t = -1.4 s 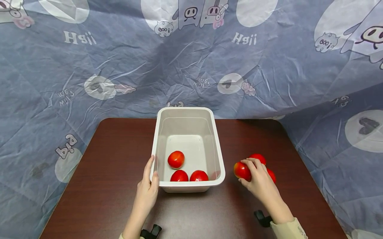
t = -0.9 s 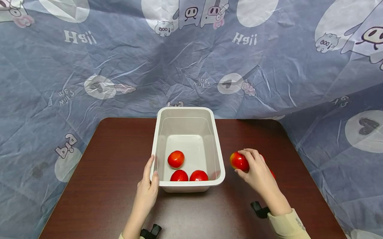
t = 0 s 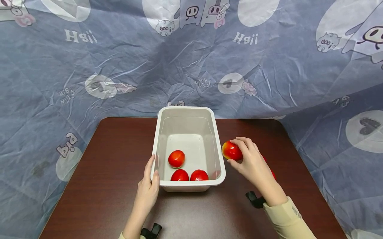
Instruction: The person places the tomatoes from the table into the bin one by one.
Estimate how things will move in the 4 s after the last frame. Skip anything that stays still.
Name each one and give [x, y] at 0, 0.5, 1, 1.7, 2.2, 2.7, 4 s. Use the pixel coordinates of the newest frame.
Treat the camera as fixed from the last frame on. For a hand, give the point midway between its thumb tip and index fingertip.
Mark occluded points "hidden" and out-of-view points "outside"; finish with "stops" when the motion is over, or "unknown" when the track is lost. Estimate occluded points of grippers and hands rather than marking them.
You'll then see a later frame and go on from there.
red tomato: [232, 151] [225, 147] [219, 145] [210, 147] [207, 148] [205, 153] [177, 136]
right hand: [236, 151] [228, 147] [222, 145] [214, 148] [210, 149] [209, 150] [234, 150]

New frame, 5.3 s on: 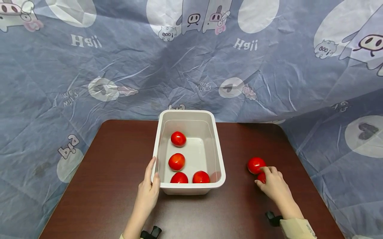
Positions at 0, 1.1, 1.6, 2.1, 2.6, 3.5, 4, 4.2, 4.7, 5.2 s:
red tomato: [264, 179] [264, 181] [264, 182] [265, 179] [262, 172] [245, 154] [236, 148] [231, 145] [222, 144] [208, 145]
right hand: [263, 176] [265, 180] [265, 182] [267, 179] [263, 172] [247, 153] [237, 146] [234, 145] [223, 145] [210, 148]

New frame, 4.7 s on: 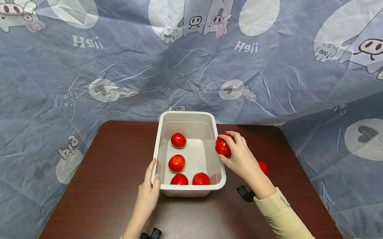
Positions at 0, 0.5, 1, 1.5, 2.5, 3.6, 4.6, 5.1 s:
red tomato: [224, 146] [210, 147] [199, 156] stops
right hand: [224, 146] [211, 149] [213, 151] [228, 151] [259, 166] [258, 171] [259, 174] [256, 167]

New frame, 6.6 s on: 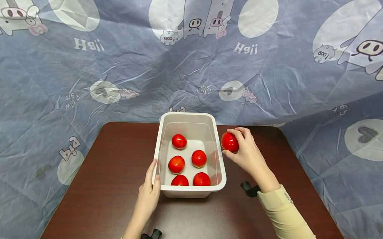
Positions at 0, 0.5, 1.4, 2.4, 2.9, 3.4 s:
red tomato: [230, 141] [222, 144] [191, 165] stops
right hand: [232, 141] [223, 144] [212, 148] [214, 149] [216, 149] [214, 153]

